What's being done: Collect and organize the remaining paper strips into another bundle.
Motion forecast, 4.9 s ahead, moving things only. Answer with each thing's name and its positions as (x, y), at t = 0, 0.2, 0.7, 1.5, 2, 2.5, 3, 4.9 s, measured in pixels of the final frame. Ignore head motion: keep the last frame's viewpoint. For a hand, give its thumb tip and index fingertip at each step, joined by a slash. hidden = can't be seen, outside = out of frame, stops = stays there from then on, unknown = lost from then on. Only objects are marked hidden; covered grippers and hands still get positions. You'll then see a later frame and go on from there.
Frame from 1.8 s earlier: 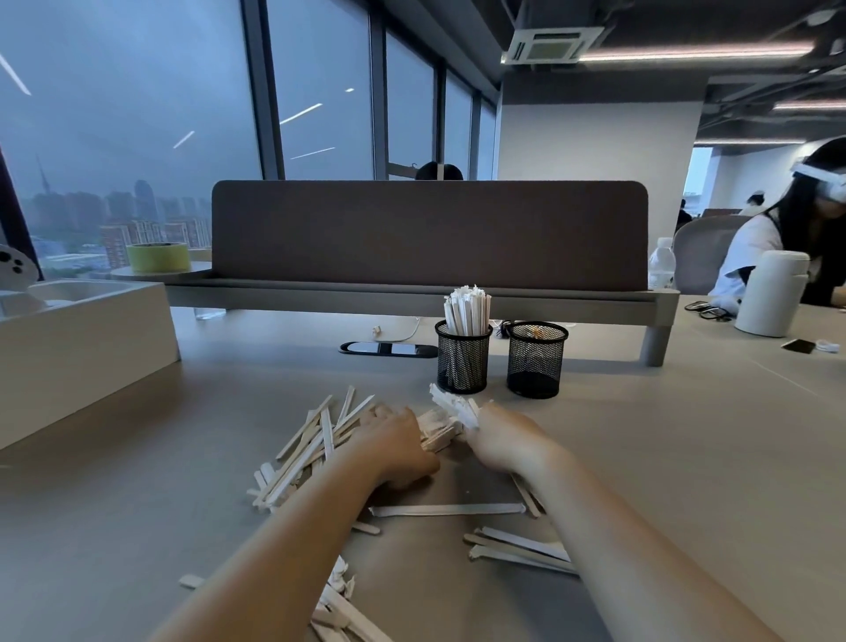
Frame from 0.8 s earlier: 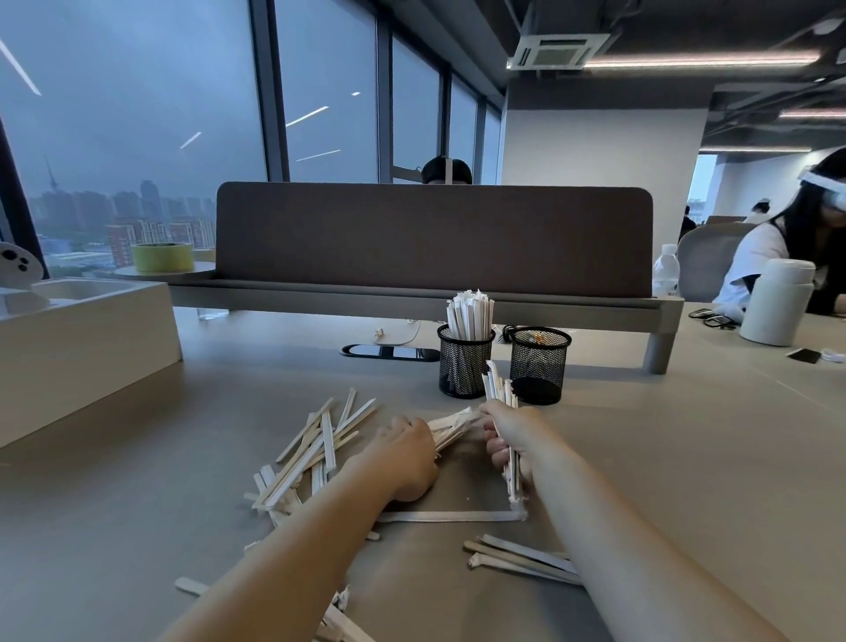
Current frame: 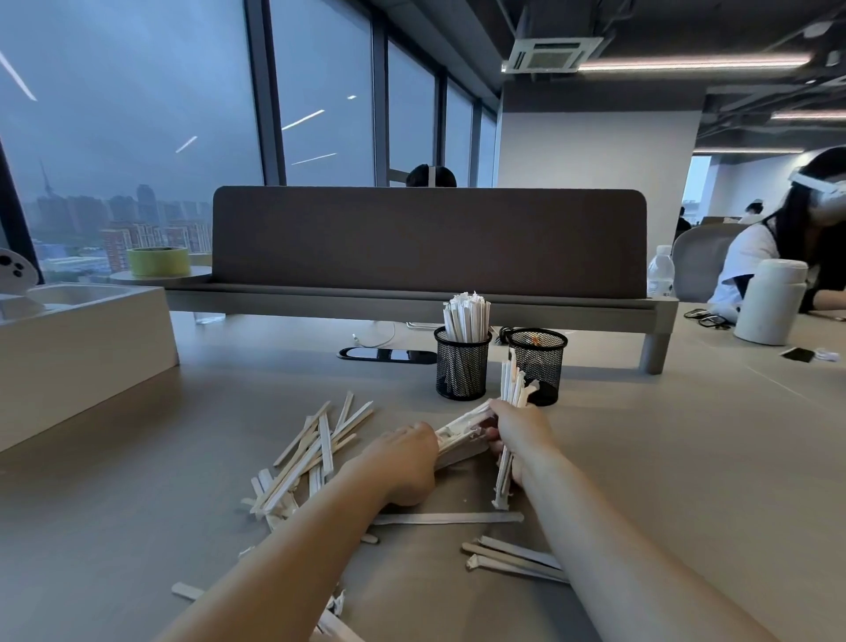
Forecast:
bundle of white paper strips: (484, 424) (487, 422) (487, 426) (499, 428) (500, 434) (496, 436) (501, 433) (438, 369)
left hand: (423, 458)/(421, 436) (424, 454)/(420, 429) (427, 461)/(426, 438) (424, 459)/(414, 443) (439, 465)/(419, 444) (443, 469)/(425, 454) (436, 462)/(422, 445) (466, 336)/(479, 345)
right hand: (494, 400)/(490, 407) (500, 392)/(499, 397) (494, 389)/(498, 398) (537, 395)/(532, 399) (528, 399)/(524, 403) (525, 398)/(520, 402) (532, 391)/(533, 398) unknown

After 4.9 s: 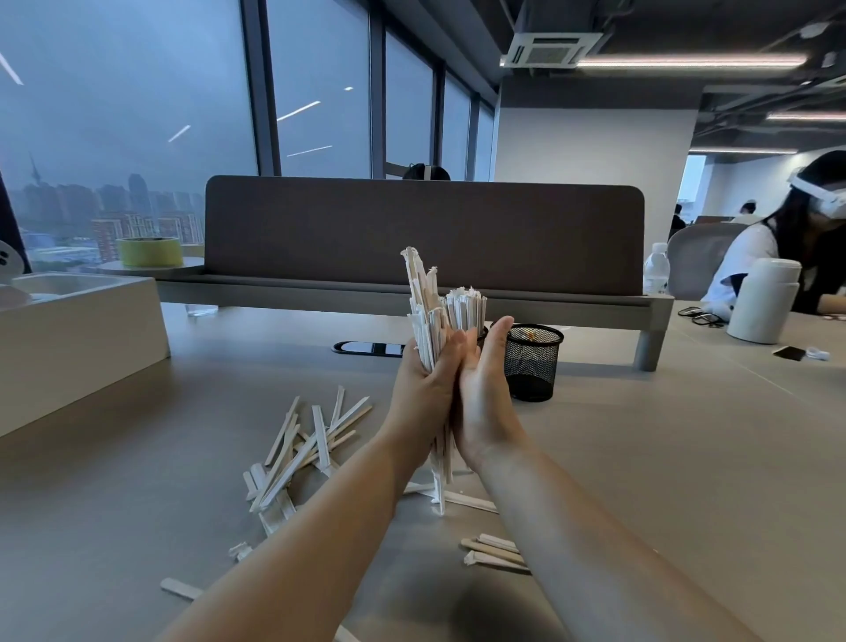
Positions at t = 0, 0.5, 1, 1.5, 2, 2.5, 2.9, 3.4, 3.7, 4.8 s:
bundle of white paper strips: (434, 364) (438, 351) (392, 317) (407, 336) (424, 344) (447, 383) (449, 390) (449, 406) (455, 399) (465, 401)
left hand: (462, 331)/(475, 341) (464, 323)/(453, 325) (420, 290)/(401, 300) (443, 320)/(415, 313) (451, 332)/(433, 326) (482, 374)/(464, 354) (486, 371)/(489, 344) (486, 386)/(477, 376) (481, 360)/(488, 359) (488, 441)/(485, 426)

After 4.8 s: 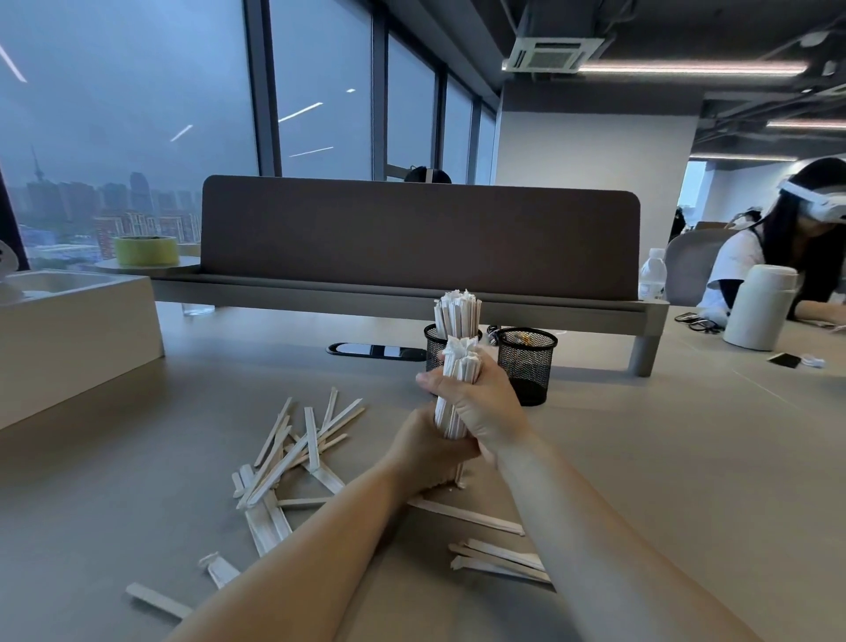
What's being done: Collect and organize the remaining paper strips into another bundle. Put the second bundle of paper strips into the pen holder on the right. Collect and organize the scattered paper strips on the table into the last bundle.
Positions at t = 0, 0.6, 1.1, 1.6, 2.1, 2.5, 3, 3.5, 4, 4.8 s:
bundle of white paper strips: (455, 404) (495, 375) (531, 354) (544, 325) (529, 330) (521, 343) (504, 341) stops
bundle of white paper strips: (292, 463) (292, 463) (292, 463) (292, 463) (292, 463) (292, 463) (292, 463) (292, 463) (327, 515) (336, 501)
black mesh pen holder: (525, 365) (525, 365) (523, 366) (511, 382) (507, 380) (509, 374) stops
left hand: (479, 444)/(475, 430) (468, 425)/(475, 382) (495, 363)/(521, 339) (487, 375)/(490, 363) (496, 370)/(495, 356) (497, 360)/(498, 345) (484, 372)/(478, 341) (415, 453)/(412, 425) outside/(361, 489) (307, 425)/(264, 415)
right hand: (416, 377)/(435, 353) (471, 337)/(475, 343) (516, 322)/(523, 334) (557, 294)/(569, 304) (513, 309)/(519, 309) (496, 318)/(513, 326) (516, 340)/(548, 352) (453, 475)/(471, 456) (465, 574)/(455, 506) (274, 633)/(333, 468)

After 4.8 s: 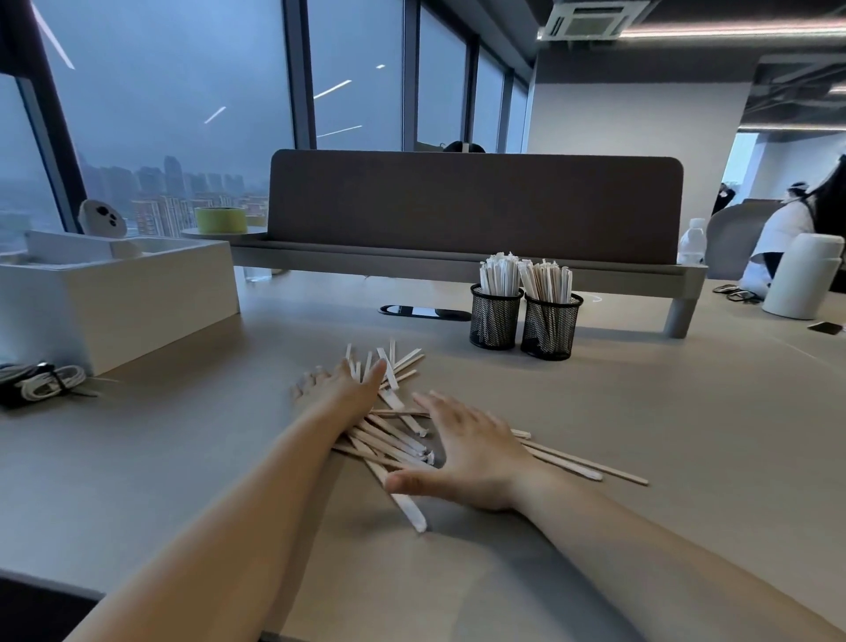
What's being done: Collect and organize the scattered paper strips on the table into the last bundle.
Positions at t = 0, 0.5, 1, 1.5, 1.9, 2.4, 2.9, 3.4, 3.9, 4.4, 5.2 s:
bundle of white paper strips: (394, 437) (397, 426) (408, 416) (439, 406) (446, 404) (455, 403) (463, 414) (454, 412) (457, 407) (462, 409) (459, 419)
left hand: (382, 359)/(340, 355) (403, 379)/(353, 351) (399, 391)/(402, 372) (450, 443)/(446, 372) (444, 428)/(430, 384) (466, 430)/(456, 390) (460, 425)/(464, 390) (429, 430)/(403, 377) (465, 424)/(433, 379) (467, 430)/(438, 373) (451, 406)/(441, 387)
right hand: (388, 484)/(410, 388) (423, 457)/(422, 404) (439, 427)/(425, 406) (450, 420)/(460, 381) (486, 416)/(525, 374) (468, 411)/(474, 359) (490, 385)/(494, 382) (518, 372)/(531, 376) (481, 372)/(490, 375) (472, 457)/(482, 388) (457, 440)/(464, 396)

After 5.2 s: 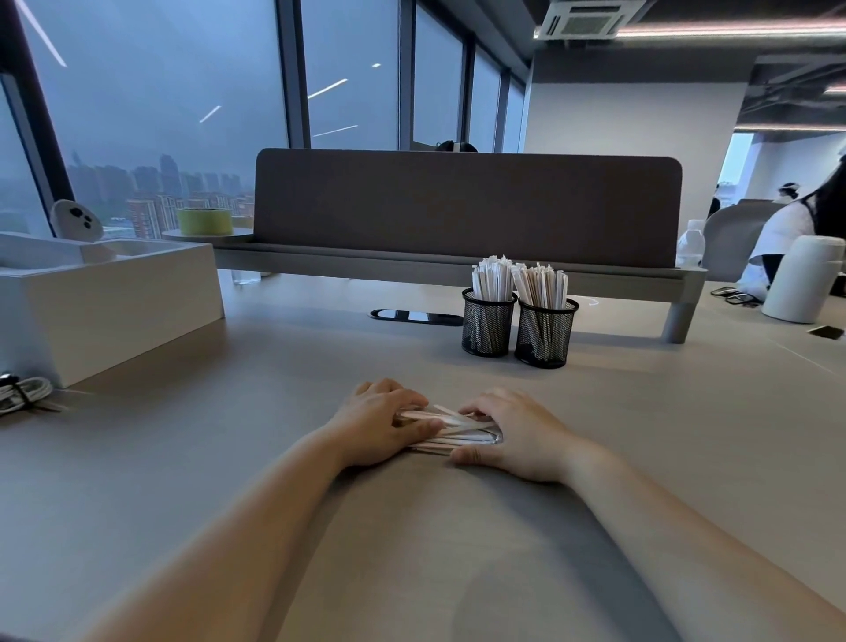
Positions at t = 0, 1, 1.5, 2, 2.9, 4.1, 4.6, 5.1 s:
bundle of white paper strips: (449, 430) (448, 430) (444, 426) (447, 428) (512, 343) (510, 351) (512, 356) (513, 359)
left hand: (438, 420)/(429, 399) (432, 363)/(433, 392) (412, 347)/(430, 383) (416, 350)/(431, 390) (480, 356)/(473, 363) (518, 395)/(512, 352) (512, 383)/(510, 361) (524, 374)/(512, 325)
right hand: (444, 458)/(453, 409) (460, 447)/(463, 422) (464, 441)/(468, 416) (475, 437)/(470, 427) (491, 336)/(487, 333) (471, 336)/(488, 344) (474, 327)/(490, 333) (471, 321)/(501, 315)

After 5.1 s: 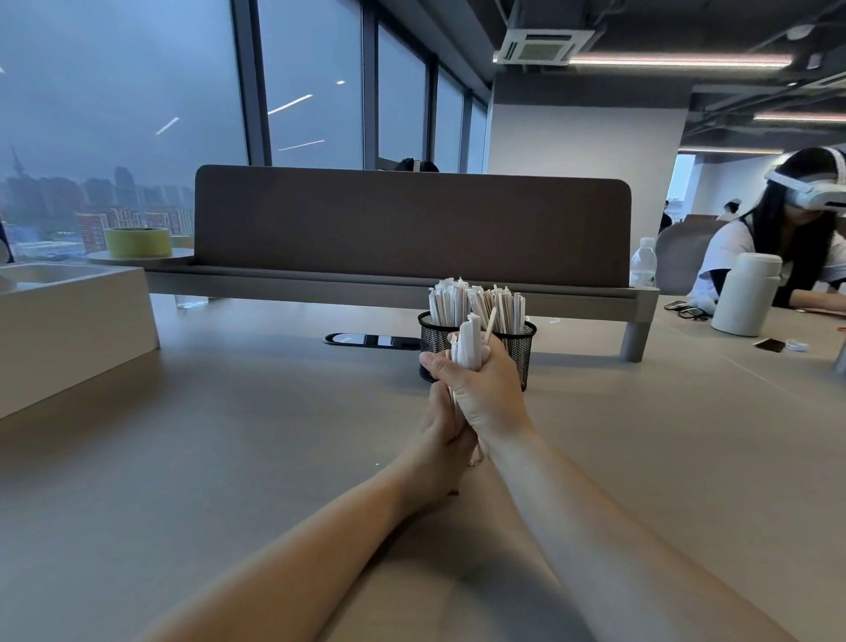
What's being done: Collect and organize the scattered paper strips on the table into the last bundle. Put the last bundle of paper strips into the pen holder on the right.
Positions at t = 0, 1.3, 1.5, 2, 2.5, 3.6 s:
bundle of white paper strips: (465, 394) (457, 408) (462, 406) (467, 402) (474, 378) (512, 310)
left hand: (478, 411)/(464, 357) (486, 415)/(474, 387) (475, 426)/(468, 388) (489, 447)/(477, 442) (493, 470)/(465, 390) (502, 340)/(496, 339)
right hand: (419, 355)/(451, 348) (455, 334)/(448, 328) (424, 335)/(468, 305) (437, 334)/(451, 346) (455, 321)/(469, 351) (492, 279)/(501, 304)

